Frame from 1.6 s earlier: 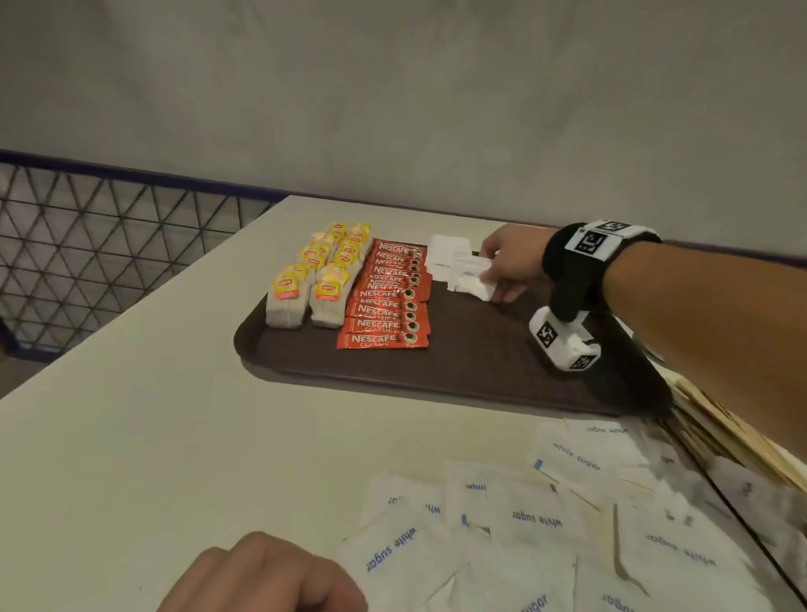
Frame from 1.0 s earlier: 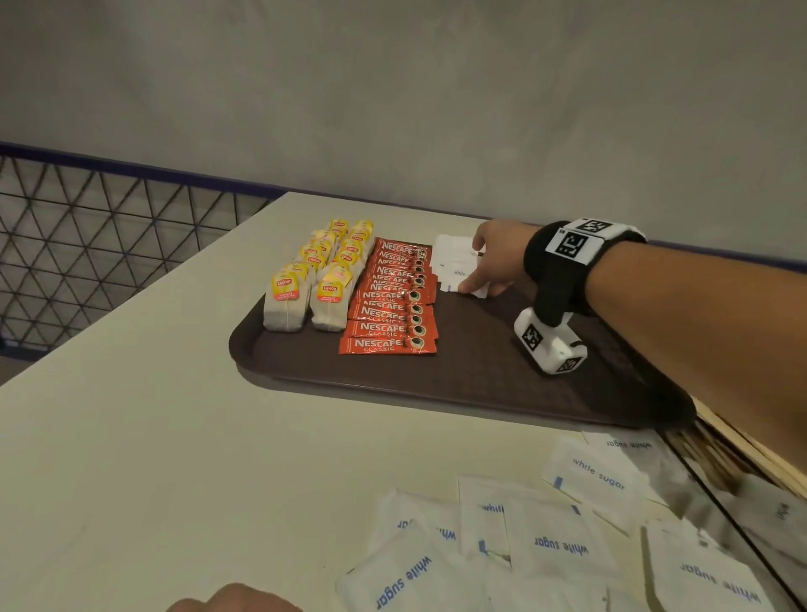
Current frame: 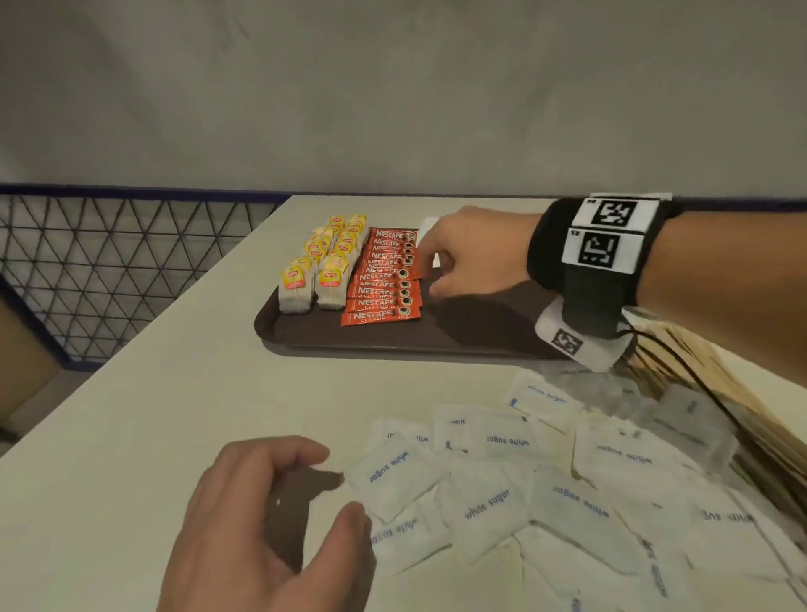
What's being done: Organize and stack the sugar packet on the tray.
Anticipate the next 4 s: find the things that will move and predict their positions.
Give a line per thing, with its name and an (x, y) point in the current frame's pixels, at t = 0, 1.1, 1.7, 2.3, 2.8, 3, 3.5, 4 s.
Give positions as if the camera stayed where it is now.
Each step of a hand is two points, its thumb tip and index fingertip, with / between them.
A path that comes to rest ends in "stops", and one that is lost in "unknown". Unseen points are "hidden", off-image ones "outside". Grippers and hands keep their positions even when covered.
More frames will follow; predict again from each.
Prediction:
white sugar packet: (391, 474) (386, 488) (509, 494) (494, 500) (524, 537) (527, 540) (539, 534) (547, 546)
white sugar packet: hidden (572, 482) outside (577, 556) (573, 573) (569, 576) (578, 568) (589, 581)
left hand: (376, 547)/(355, 476) (395, 556)/(368, 528) (499, 502)/(555, 547) (497, 537)/(491, 466) (589, 609)/(563, 557) (550, 581)/(558, 584) outside/(561, 590) outside/(577, 608)
right hand: (429, 288)/(429, 277) (550, 488)/(541, 467) outside (607, 606)/(604, 601) (585, 609)/outside (588, 606)/(615, 591) outside/(611, 570) outside/(599, 587)

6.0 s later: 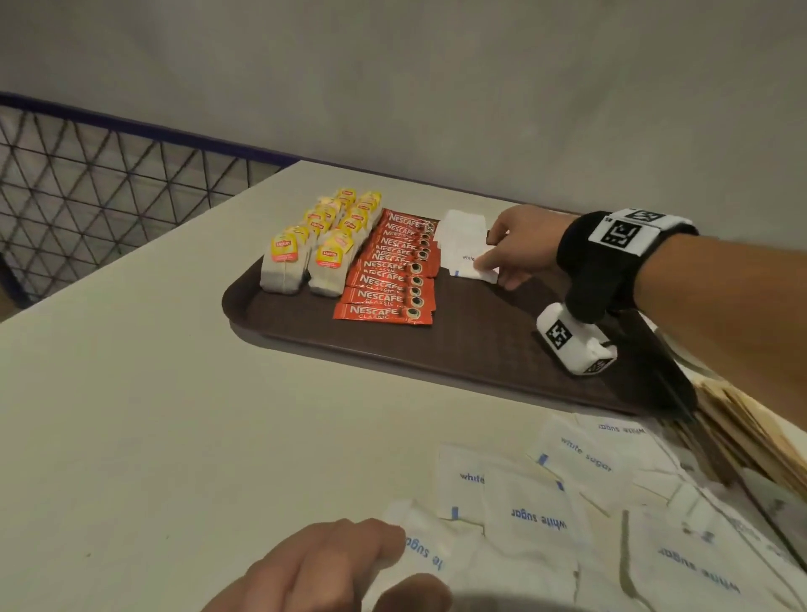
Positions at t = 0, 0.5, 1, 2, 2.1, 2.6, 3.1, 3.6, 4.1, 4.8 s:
white sugar packet: (422, 543) (422, 543) (422, 543) (473, 564) (500, 511) outside outside outside outside outside
white sugar packet: hidden hidden (527, 606) (527, 606) (527, 606) (527, 606) (498, 611) (537, 603) (514, 603) outside
right hand: (481, 268)/(492, 258) (452, 272)/(475, 257) (475, 252)/(490, 242) outside (532, 611)/(582, 565) outside outside outside outside outside

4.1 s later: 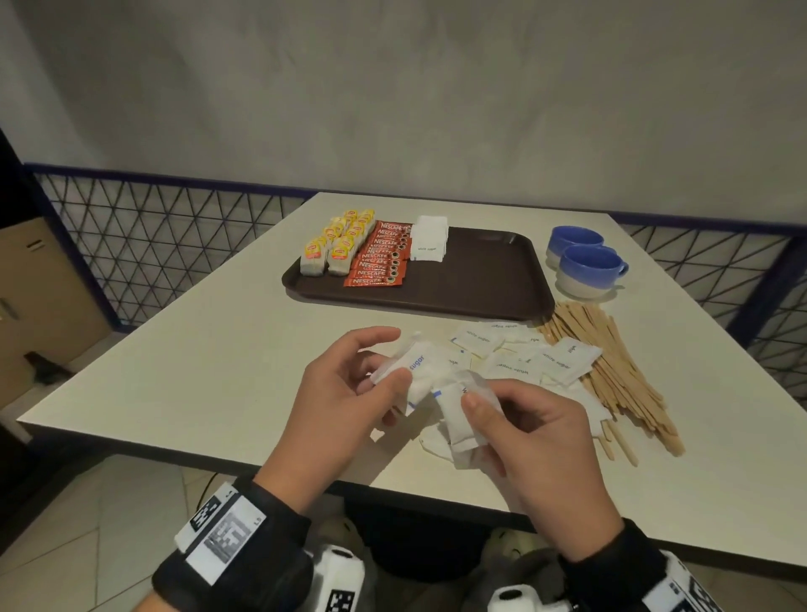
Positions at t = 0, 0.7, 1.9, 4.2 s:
white sugar packet: (462, 414) (443, 424) (440, 428) hidden
white sugar packet: (414, 368) (428, 405) (436, 423) hidden
left hand: (402, 374)/(399, 337) (423, 399)/(433, 384) (422, 400)/(422, 400) unknown
right hand: (468, 400)/(457, 396) (447, 423)/(454, 393) (448, 408)/(447, 419) unknown

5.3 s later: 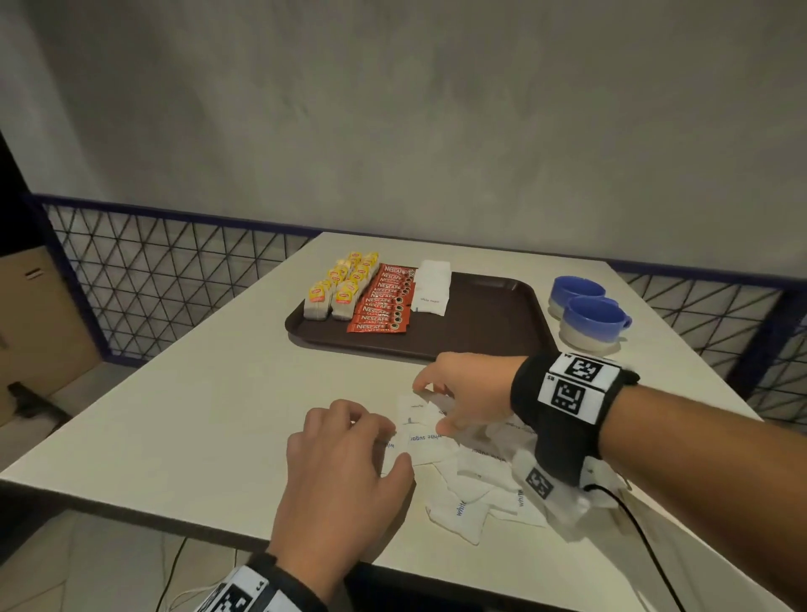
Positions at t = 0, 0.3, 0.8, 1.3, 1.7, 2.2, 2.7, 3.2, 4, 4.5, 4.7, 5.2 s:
white sugar packet: (392, 448) (392, 448) (392, 448) (391, 446) (384, 447) (386, 440) (400, 442) (419, 461) (421, 464) (424, 483) (421, 489) (435, 343)
white sugar packet: (426, 444) (426, 444) (426, 444) (426, 447) (435, 500) (464, 497) (460, 489) (458, 476) (429, 473) (425, 488) (420, 493) (432, 345)
left hand: (410, 443)/(399, 422) (408, 442)/(399, 426) (407, 442)/(396, 429) (409, 442)/(397, 419) (401, 443)/(410, 444) (374, 421)/(369, 412) (379, 440)/(402, 434) (412, 473)/(423, 428) (413, 457)/(422, 413) (407, 456)/(422, 444) (402, 457)/(420, 452) (372, 427)/(382, 428)
right hand: (433, 428)/(416, 390) (434, 428)/(425, 397) (435, 426)/(417, 396) (435, 427)/(430, 397) (409, 485)/(409, 444) (466, 461)/(464, 453) (469, 475)/(462, 463) (443, 473)/(464, 434) (422, 482)/(438, 444) (444, 476)/(451, 467) (438, 476)/(439, 473) (460, 341)/(460, 344)

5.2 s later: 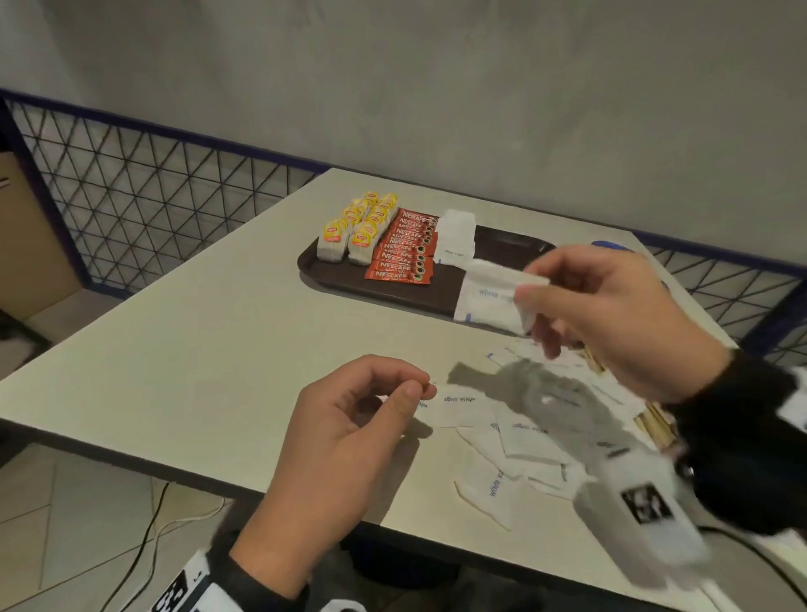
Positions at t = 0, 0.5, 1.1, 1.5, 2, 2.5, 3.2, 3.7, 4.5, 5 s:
white sugar packet: (497, 297) (458, 256) (454, 264) stops
white sugar packet: (497, 298) (458, 257) (454, 265) stops
white sugar packet: (425, 409) (425, 409) (425, 409) (425, 409) (411, 402) (407, 400) (439, 407) (428, 392) (459, 469) (469, 437)
white sugar packet: (462, 406) (462, 406) (462, 406) (462, 406) (456, 404) (499, 351) (533, 434) (500, 450) (465, 476) (479, 444)
left hand: (415, 386)/(430, 388) (417, 408)/(431, 400) (431, 406)/(442, 398) (412, 397)/(420, 376) (436, 409)/(392, 383) (419, 407)/(428, 394) (439, 408)/(447, 404) (438, 429)/(446, 432) (480, 468)/(455, 478) (468, 439)/(463, 383)
right hand: (520, 298)/(519, 300) (477, 255)/(477, 248) (451, 271)/(468, 263) (456, 255)/(472, 235) (456, 417)/(461, 390) (500, 368)/(503, 357) (529, 483)/(532, 453) (501, 475)/(520, 438) (479, 475)/(505, 405) (492, 458)/(496, 424)

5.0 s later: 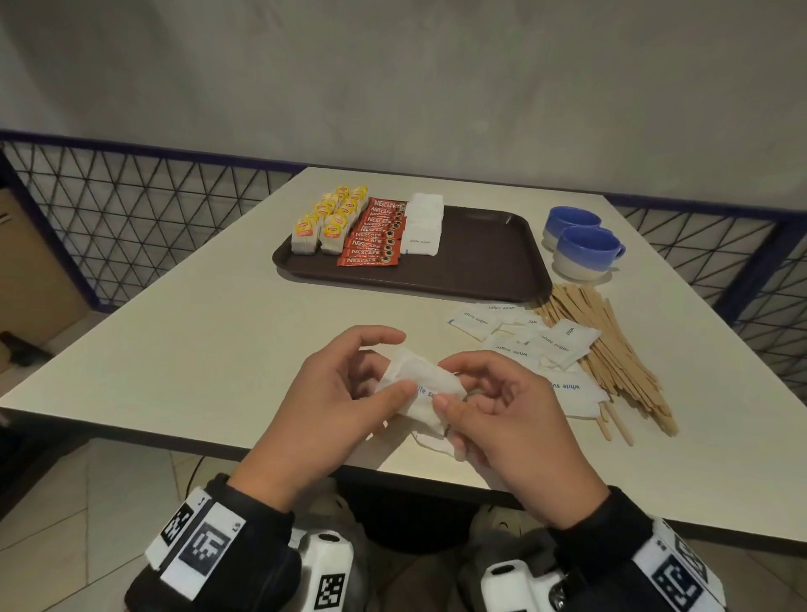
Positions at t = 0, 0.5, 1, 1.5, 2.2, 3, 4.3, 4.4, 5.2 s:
white sugar packet: (416, 385) (427, 389) (437, 372) (443, 232) (420, 253) stops
white sugar packet: (424, 390) (430, 392) (439, 373) (442, 233) (420, 254) stops
bunch of white sugar packets: hidden hidden hidden (476, 391) (476, 391) (476, 391) (417, 354) (407, 350) (377, 328)
left hand: (414, 386)/(406, 340) (411, 385)/(406, 334) (403, 381)/(408, 361) (395, 370)/(394, 376) (397, 374)/(400, 375) (449, 435)/(435, 392) (397, 354)/(399, 353) (399, 357)/(399, 354) (360, 331)/(367, 347)
right hand: (438, 401)/(440, 372) (444, 395)/(445, 384) (456, 377)/(449, 374) (454, 229)/(450, 227) (415, 260)/(432, 244) (424, 271)/(429, 257) (421, 355)/(415, 330) (410, 351)/(404, 323) (386, 329)/(379, 294)

